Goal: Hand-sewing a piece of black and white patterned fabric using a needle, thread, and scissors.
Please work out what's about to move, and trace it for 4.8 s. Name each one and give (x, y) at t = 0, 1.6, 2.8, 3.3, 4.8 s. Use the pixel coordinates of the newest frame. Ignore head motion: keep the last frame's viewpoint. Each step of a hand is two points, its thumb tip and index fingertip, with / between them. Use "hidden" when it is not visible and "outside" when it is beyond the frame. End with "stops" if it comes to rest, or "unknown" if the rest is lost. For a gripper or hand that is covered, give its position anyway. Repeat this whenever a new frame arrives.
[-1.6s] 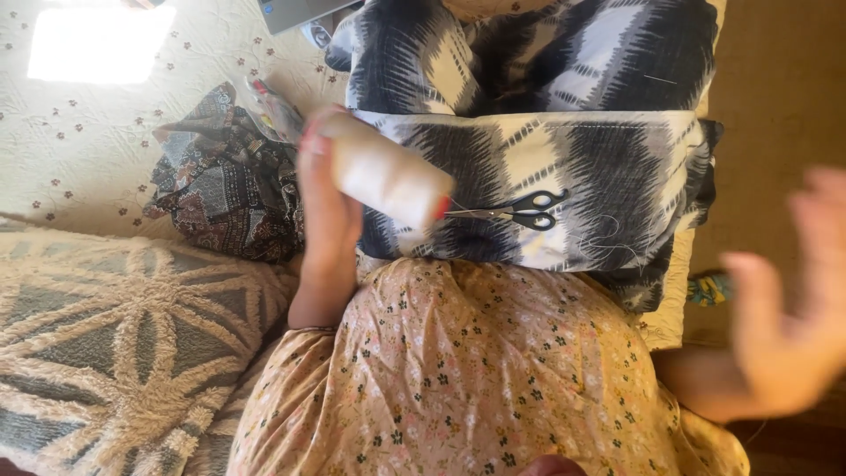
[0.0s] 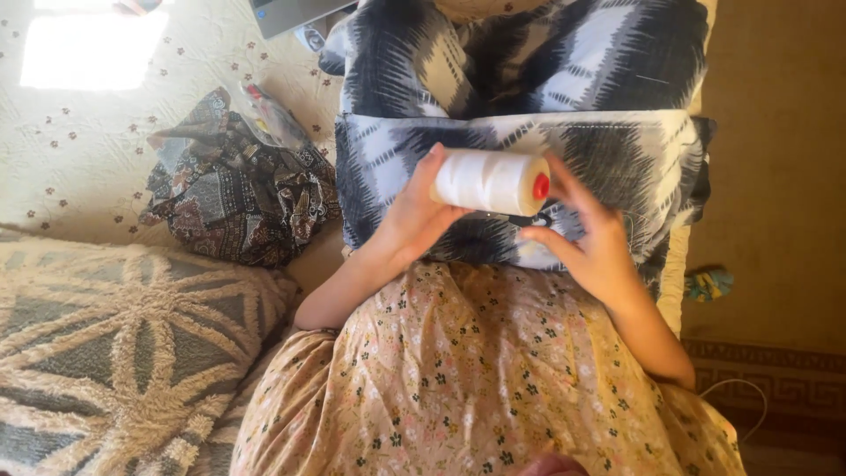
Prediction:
white thread spool with red core: (489, 181) (333, 142) (417, 175) (381, 155) (668, 212)
length of white thread: hidden (622, 241) (624, 230) (617, 240) (595, 243)
left hand: (437, 148)/(465, 157) (296, 130)/(350, 113) (386, 121)/(437, 139) (321, 120)/(377, 111) (417, 151)/(407, 122)
right hand: (527, 229)/(557, 158) (768, 199)/outside (778, 233)/(733, 236) (692, 264)/(657, 268) (724, 259)/(714, 190)

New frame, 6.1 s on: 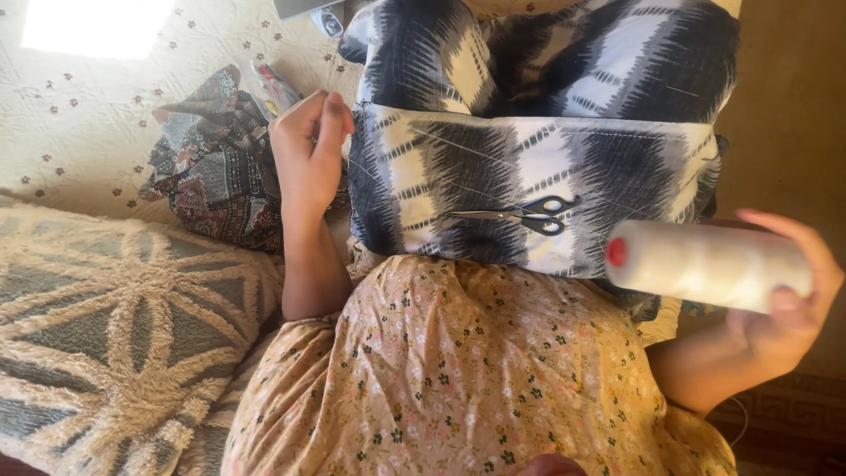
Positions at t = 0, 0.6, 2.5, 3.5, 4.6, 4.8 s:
white thread spool with red core: (707, 264) (593, 222) (422, 180) (433, 151) (414, 172) (420, 168)
black-handled scissors: (520, 216) (520, 216) (520, 216) (520, 216) (669, 149) (664, 157)
length of white thread: (463, 149) hidden (627, 248) stops
left hand: (333, 99)/(350, 139) (471, 212)/(461, 130) (420, 224)/(409, 151) (442, 195)/(421, 129) (419, 210)/(392, 150) (427, 206)/(398, 146)
right hand: (777, 292)/(745, 215) (654, 226)/(622, 188) (763, 224)/(802, 178) (579, 251)/(549, 235) (708, 148)/(706, 159) (703, 158)/(693, 154)

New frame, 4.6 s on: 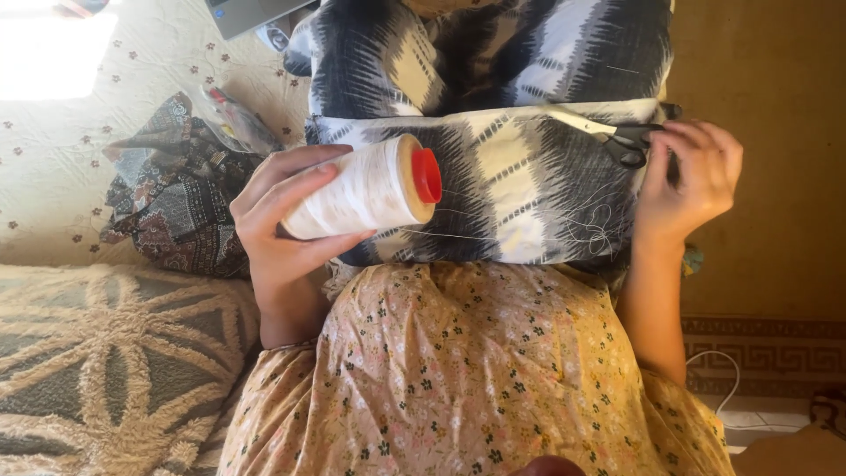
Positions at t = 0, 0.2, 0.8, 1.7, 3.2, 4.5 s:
white thread spool with red core: (361, 189) (366, 185) (374, 166) (407, 193) (175, 142) (221, 160)
black-handled scissors: (608, 134) (603, 143) (600, 155) (544, 225) (550, 259) (526, 275)
length of white thread: (595, 229) (595, 229) (595, 229) (595, 229) (595, 229) (458, 217)
left hand: (373, 226)/(333, 170) (381, 221)/(339, 166) (385, 198)/(348, 149) (395, 197)/(396, 205) (207, 163)/(116, 137) (442, 242)/(426, 231)
right hand: (655, 122)/(654, 133) (652, 133)/(641, 130) (635, 159)/(648, 137) (571, 257)/(580, 219) (583, 271)/(580, 245) (561, 286)/(549, 268)

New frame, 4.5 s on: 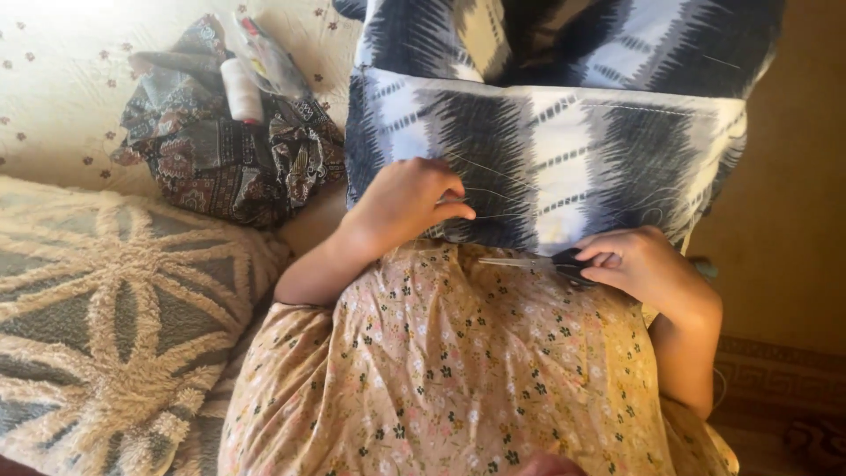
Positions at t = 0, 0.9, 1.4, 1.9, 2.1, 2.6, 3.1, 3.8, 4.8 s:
length of white thread: (486, 192) (509, 196) (543, 206) (552, 219) (544, 224) (554, 226) (548, 216) (565, 207) (586, 214)
left hand: (472, 215)/(456, 201) (473, 220)/(467, 222) (517, 196)/(522, 192) (547, 239)/(548, 234) (541, 238)/(542, 238) (535, 239)/(541, 243) (534, 195)/(558, 204) (548, 202)/(556, 199) (585, 143)/(594, 124)
right hand: (583, 279)/(573, 258) (566, 284)/(558, 277) (571, 271)/(564, 272) (537, 246)/(548, 204) (552, 234)/(551, 220) (582, 219)/(584, 221) (555, 221)/(557, 214) (590, 213)/(596, 185) (613, 222)/(622, 223)

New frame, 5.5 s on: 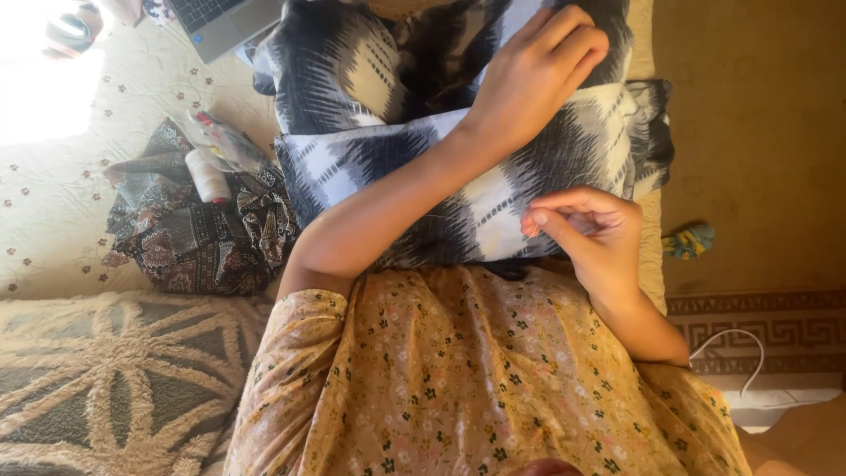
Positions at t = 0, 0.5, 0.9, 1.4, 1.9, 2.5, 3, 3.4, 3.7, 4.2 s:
sewing needle: (514, 106) (452, 145) (455, 195) (459, 199) (487, 218) stops
length of white thread: (529, 219) (524, 253) (558, 250) (549, 235) (555, 217) (505, 269) stops
left hand: (589, 48)/(590, 58) (449, 158)/(449, 148) (443, 201)/(454, 195) (448, 210)/(459, 200) (475, 231)/(481, 216) (487, 238)/(490, 223) (486, 236)/(489, 222) (486, 235)/(488, 223) (487, 236)/(489, 224) (480, 233)/(487, 215)
right hand: (533, 215)/(533, 206) (532, 262)/(548, 223) outside/(602, 461) (563, 453)/(542, 456) (548, 269)/(551, 284) (502, 232)/(512, 233) (497, 233)/(510, 234) (495, 232)/(507, 234) (496, 232)/(509, 234) (498, 228)/(503, 227)

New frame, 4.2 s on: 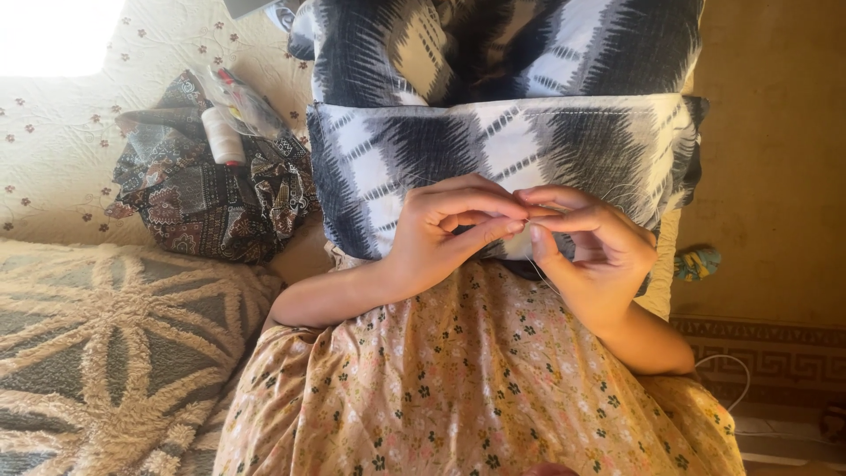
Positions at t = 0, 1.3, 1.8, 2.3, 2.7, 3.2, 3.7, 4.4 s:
length of white thread: (537, 268) (532, 267) (532, 264) (530, 264) (530, 264) (529, 255) (528, 253) (530, 264)
left hand: (513, 229)/(524, 212) (525, 225)/(529, 198) (523, 224)/(527, 200) (522, 225)/(527, 199) (521, 225)/(528, 202) (519, 225)/(524, 202) (520, 225)/(525, 202) (521, 222)/(523, 194)

